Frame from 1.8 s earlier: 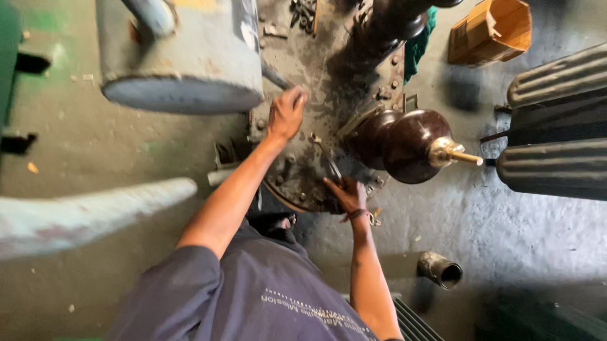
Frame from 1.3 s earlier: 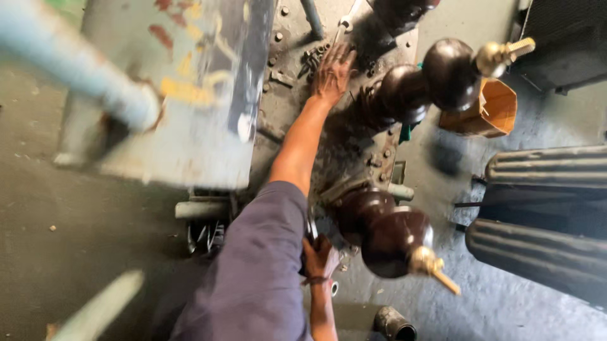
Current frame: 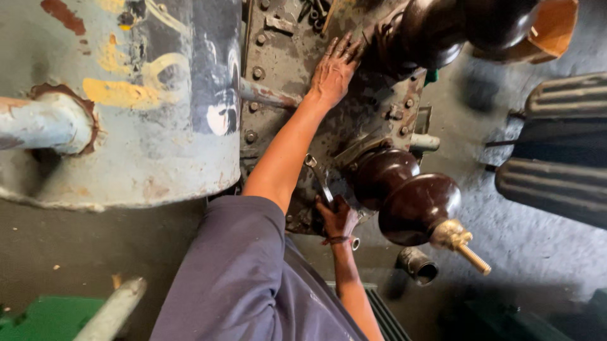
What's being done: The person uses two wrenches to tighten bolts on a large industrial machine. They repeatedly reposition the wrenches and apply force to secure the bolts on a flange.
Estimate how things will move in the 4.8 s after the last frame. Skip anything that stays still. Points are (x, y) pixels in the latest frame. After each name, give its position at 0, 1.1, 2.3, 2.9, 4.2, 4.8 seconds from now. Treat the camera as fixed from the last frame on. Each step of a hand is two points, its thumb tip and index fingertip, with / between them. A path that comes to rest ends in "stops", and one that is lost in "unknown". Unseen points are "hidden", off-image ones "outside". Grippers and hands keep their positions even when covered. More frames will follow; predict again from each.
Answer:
long ring wrench: (330, 200) (327, 197) (329, 192) (338, 191) (281, 252) (233, 233)
left hand: (353, 66)/(363, 47) (313, 108)/(331, 94) (327, 89)/(326, 81) (235, 137)/(239, 135) (270, 156)/(280, 149) (251, 197)/(257, 196)
right hand: (317, 199)/(330, 206) (314, 196)/(328, 203) (315, 190)/(330, 198) (325, 196)/(333, 200) (263, 258)/(272, 254) (252, 259)/(261, 251)

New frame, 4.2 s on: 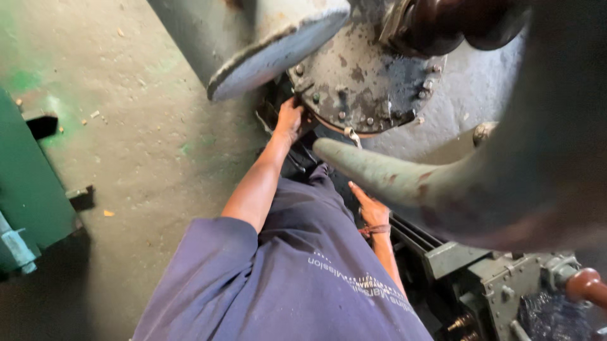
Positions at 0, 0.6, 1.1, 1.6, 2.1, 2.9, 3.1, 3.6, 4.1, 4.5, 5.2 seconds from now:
long ring wrench: (365, 178) (318, 182) (333, 187) (325, 189) (329, 185) (358, 124) (363, 106) stops
short open-end wrench: hidden hidden (326, 177) (319, 176) (326, 172) (351, 113) (358, 96) stops
left hand: (307, 102)/(312, 90) (314, 143)/(318, 141) (304, 147)/(309, 147) (297, 136)/(301, 134) (288, 94)/(292, 86) (281, 104)/(284, 88) (282, 97)/(283, 76) (283, 95)/(283, 81) (283, 95)/(284, 80) (283, 91)/(278, 75) (283, 92)/(281, 79)
right hand: (354, 191)/(359, 185) (346, 193)/(349, 184) (333, 195)/(338, 185) (321, 196)/(329, 188) (323, 192)/(331, 189) (351, 132)/(360, 129) (358, 114)/(367, 113) stops

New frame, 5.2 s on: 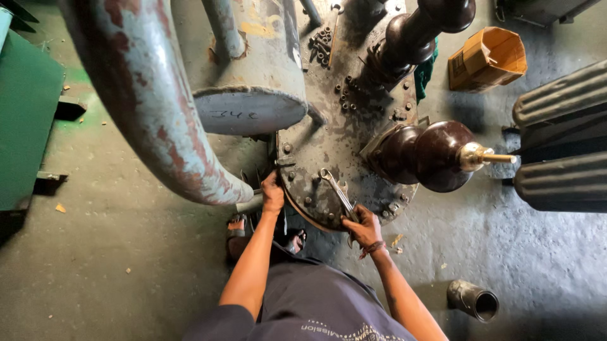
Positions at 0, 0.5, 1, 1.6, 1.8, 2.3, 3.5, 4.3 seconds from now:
long ring wrench: (351, 211) (351, 212) (350, 211) (352, 211) (353, 212) (354, 212) (351, 210) (316, 233)
short open-end wrench: (349, 203) (348, 202) (348, 202) (350, 204) (351, 204) (352, 204) (348, 200) (269, 235)
left hand: (285, 175)/(288, 164) (286, 179)/(291, 166) (284, 178)/(290, 163) (278, 173)/(278, 157) (286, 183)/(288, 166) (289, 173)/(302, 171) (277, 177)/(281, 177) (274, 189)/(276, 180)
right hand: (344, 219)/(354, 220) (344, 219)/(354, 221) (344, 219)/(354, 221) (344, 219)/(355, 220) (345, 218)/(355, 219) (345, 218)/(354, 220) (343, 218)/(352, 217) (311, 239)/(322, 240)

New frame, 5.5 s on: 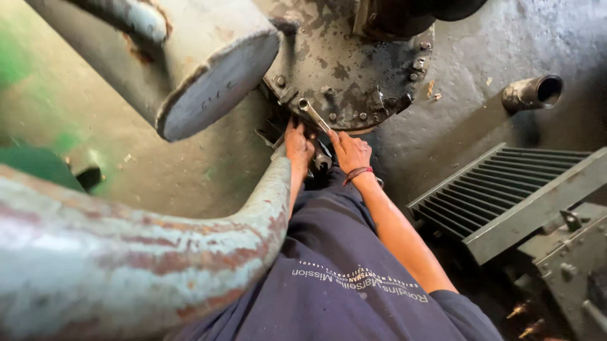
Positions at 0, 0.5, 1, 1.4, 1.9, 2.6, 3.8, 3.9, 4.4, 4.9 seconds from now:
long ring wrench: (336, 138) (346, 124) (340, 131) (332, 135) (332, 137) (325, 143) stops
short open-end wrench: (315, 154) (285, 133) (283, 133) (300, 162) (285, 137) hidden hidden hidden hidden hidden
left hand: (299, 116)/(294, 104) (301, 106)/(306, 99) (293, 106)/(297, 105) (300, 110)/(305, 105) (293, 103)/(297, 101) (303, 105)/(306, 96) (303, 110)/(302, 101) (302, 115)/(302, 109) (305, 112)/(309, 113) (295, 113)/(299, 107)
right hand: (329, 132)/(340, 143) (337, 120)/(337, 120) (333, 125)/(343, 138) (324, 133)/(334, 146) (326, 132)/(334, 146) (320, 135)/(325, 151) (321, 136)/(325, 152) (322, 140)/(325, 148) (318, 134)/(324, 153) (319, 134)/(324, 153)

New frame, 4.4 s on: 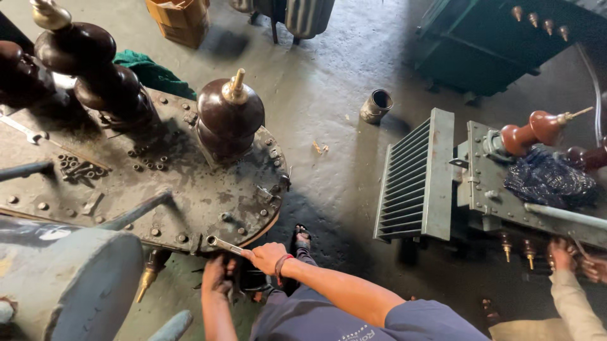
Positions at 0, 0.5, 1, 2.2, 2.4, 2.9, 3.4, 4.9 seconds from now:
long ring wrench: (251, 256) (252, 252) (249, 263) (257, 232) (249, 256) (254, 239) (256, 236) (246, 263)
left hand: (221, 243)/(225, 241) (213, 250)/(214, 243) (217, 247)/(216, 240) (198, 251)/(208, 247) (216, 245)/(215, 240) (215, 249)/(210, 241) (207, 249)/(210, 245) (214, 244)/(213, 238)
right hand: (241, 253)/(259, 262) (242, 252)/(259, 261) (240, 260)/(253, 271) (247, 236)/(263, 236) (241, 255)/(254, 261) (243, 243)/(260, 245) (243, 240)/(258, 240) (239, 260)/(254, 271)

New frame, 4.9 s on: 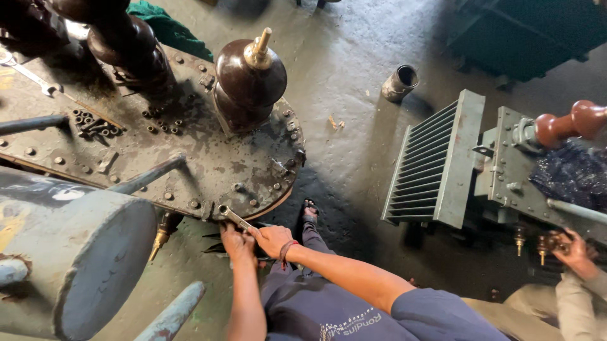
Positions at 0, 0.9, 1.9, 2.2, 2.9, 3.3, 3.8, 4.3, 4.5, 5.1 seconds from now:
long ring wrench: (256, 233) (262, 219) (257, 233) (264, 217) (257, 231) (262, 226) (261, 226) (260, 226) (258, 230) (261, 232)
left hand: (226, 212)/(224, 206) (221, 220)/(224, 216) (229, 217)/(228, 209) (225, 217)/(229, 212) (226, 216)/(224, 210) (219, 217)/(222, 211) (218, 218)/(220, 213) (207, 219)/(214, 218) (225, 217)/(224, 211) (229, 215)/(225, 209)
right hand: (250, 230)/(263, 242) (254, 222)/(265, 225) (246, 229)/(261, 244) (252, 217)/(272, 227) (246, 225)/(263, 240) (249, 224)/(266, 238) stops

